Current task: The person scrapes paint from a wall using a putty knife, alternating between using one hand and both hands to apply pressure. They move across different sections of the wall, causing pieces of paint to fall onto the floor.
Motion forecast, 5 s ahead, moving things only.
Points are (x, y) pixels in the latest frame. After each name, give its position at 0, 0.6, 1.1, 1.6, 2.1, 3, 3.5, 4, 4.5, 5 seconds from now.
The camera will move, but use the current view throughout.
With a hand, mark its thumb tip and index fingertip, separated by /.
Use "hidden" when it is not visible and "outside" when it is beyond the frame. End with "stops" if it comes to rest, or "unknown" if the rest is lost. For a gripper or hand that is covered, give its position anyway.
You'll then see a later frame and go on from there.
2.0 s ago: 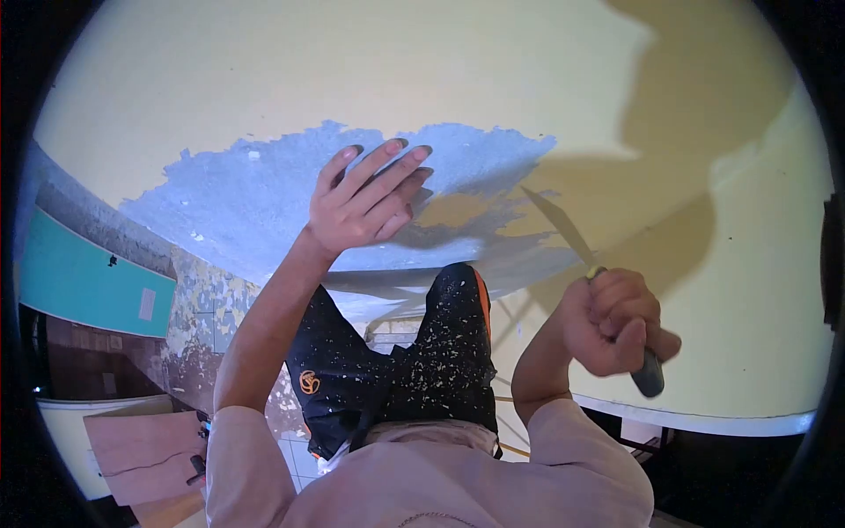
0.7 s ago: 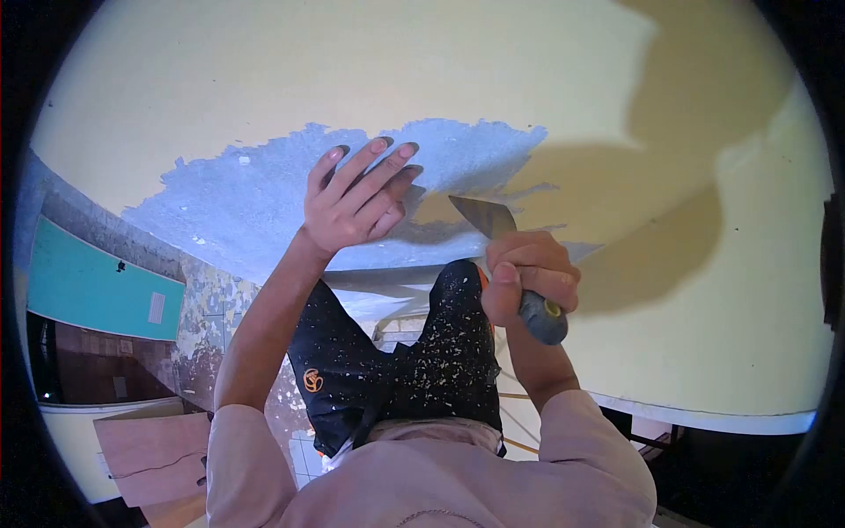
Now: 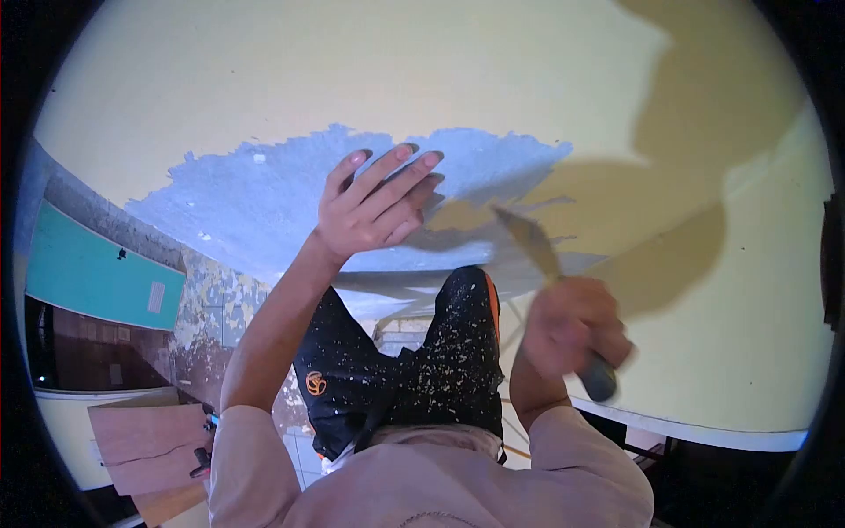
putty knife with gray and yellow handle: (556, 284) (589, 283) (496, 259) (510, 266) (536, 354) (498, 327) (471, 304) (457, 289) (468, 309) (456, 306)
left hand: (412, 199)/(430, 181) (413, 195)/(430, 178) (412, 199)/(428, 182) (412, 199)/(428, 184) (464, 333)/(467, 328) (478, 282)/(488, 289) (456, 267)/(463, 277) (436, 246)/(446, 260) (447, 264)/(454, 279) (436, 262)/(447, 277)
right hand: (540, 303)/(545, 312) (579, 330)/(588, 340) (483, 266)/(490, 293) (505, 280)/(526, 292) (594, 342)/(578, 349) (505, 346)/(495, 337) (481, 324)/(470, 316) (468, 311)/(455, 303) (473, 324)/(461, 319) (464, 323)/(453, 322)

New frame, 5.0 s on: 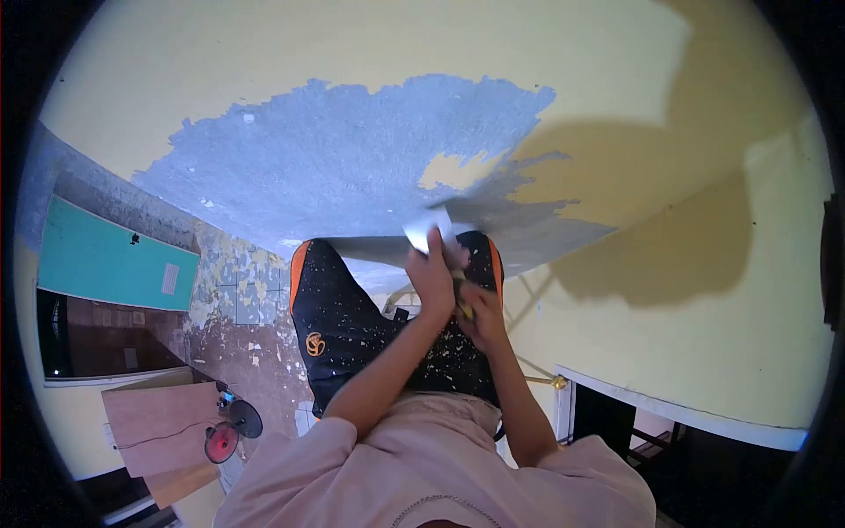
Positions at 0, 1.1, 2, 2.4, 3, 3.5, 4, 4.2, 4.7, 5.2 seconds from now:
putty knife with gray and yellow handle: (453, 267) (437, 248) (453, 240) (485, 287) (474, 252) (464, 263) (467, 247) (458, 267) (467, 250) (475, 243)
left hand: (431, 220)/(443, 236) (415, 208)/(428, 224) (436, 190)/(446, 204) (480, 260)/(483, 259) (475, 238)/(473, 262) (465, 243)/(465, 268) (464, 235)/(465, 259) (461, 242)/(461, 267) (465, 231)/(465, 258) (472, 228)/(467, 258)
right hand: (462, 285)/(451, 285) (448, 271)/(436, 276) (464, 264)/(450, 262) (488, 300)/(472, 305) (469, 272)/(451, 266) (463, 274)/(442, 272) (452, 271)/(440, 270) (452, 274)/(441, 271) (453, 268)/(440, 265) (458, 266)/(446, 264)

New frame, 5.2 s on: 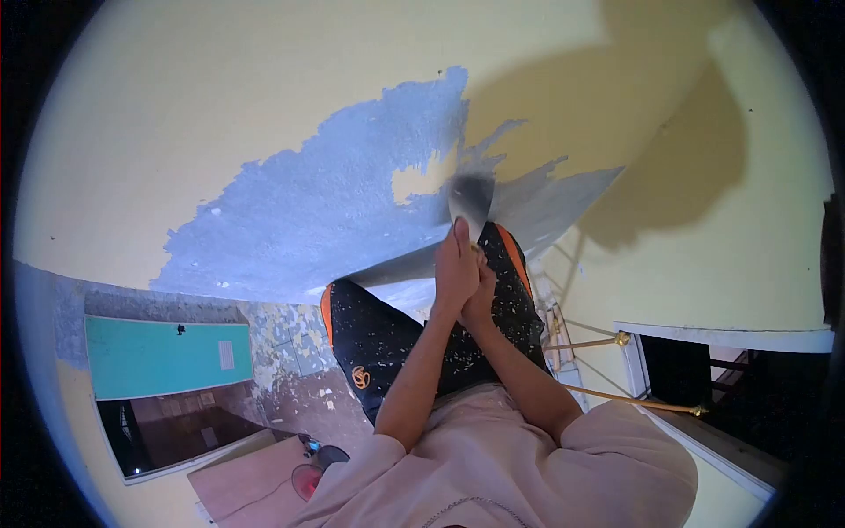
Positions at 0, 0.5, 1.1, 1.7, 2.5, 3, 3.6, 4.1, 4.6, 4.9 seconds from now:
left hand: (461, 225)/(471, 254) (462, 224)/(472, 249) (465, 222)/(474, 246) (467, 212)/(476, 238) (467, 217)/(475, 236) (455, 226)/(473, 250) (453, 232)/(465, 259) (459, 225)/(471, 245) (458, 223)/(469, 236) (463, 219)/(472, 238)
right hand: (465, 264)/(454, 267) (464, 262)/(455, 262) (468, 260)/(458, 261) (476, 251)/(459, 254) (472, 256)/(457, 258) (463, 268)/(453, 266) (458, 272)/(448, 269) (463, 264)/(452, 263) stops

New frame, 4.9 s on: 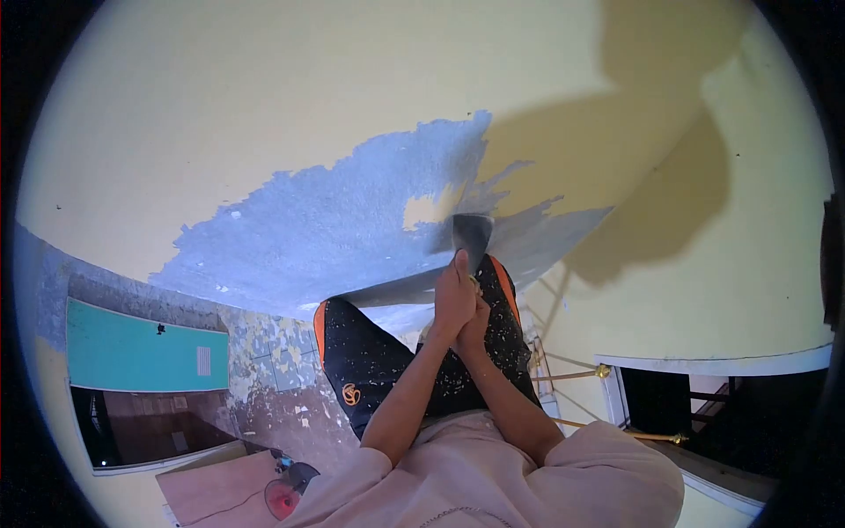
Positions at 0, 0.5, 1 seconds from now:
putty knife with gray and yellow handle: (471, 273) (484, 245) (476, 267)
left hand: (465, 249)/(470, 267) (472, 233)/(479, 252) (470, 240)/(477, 264)

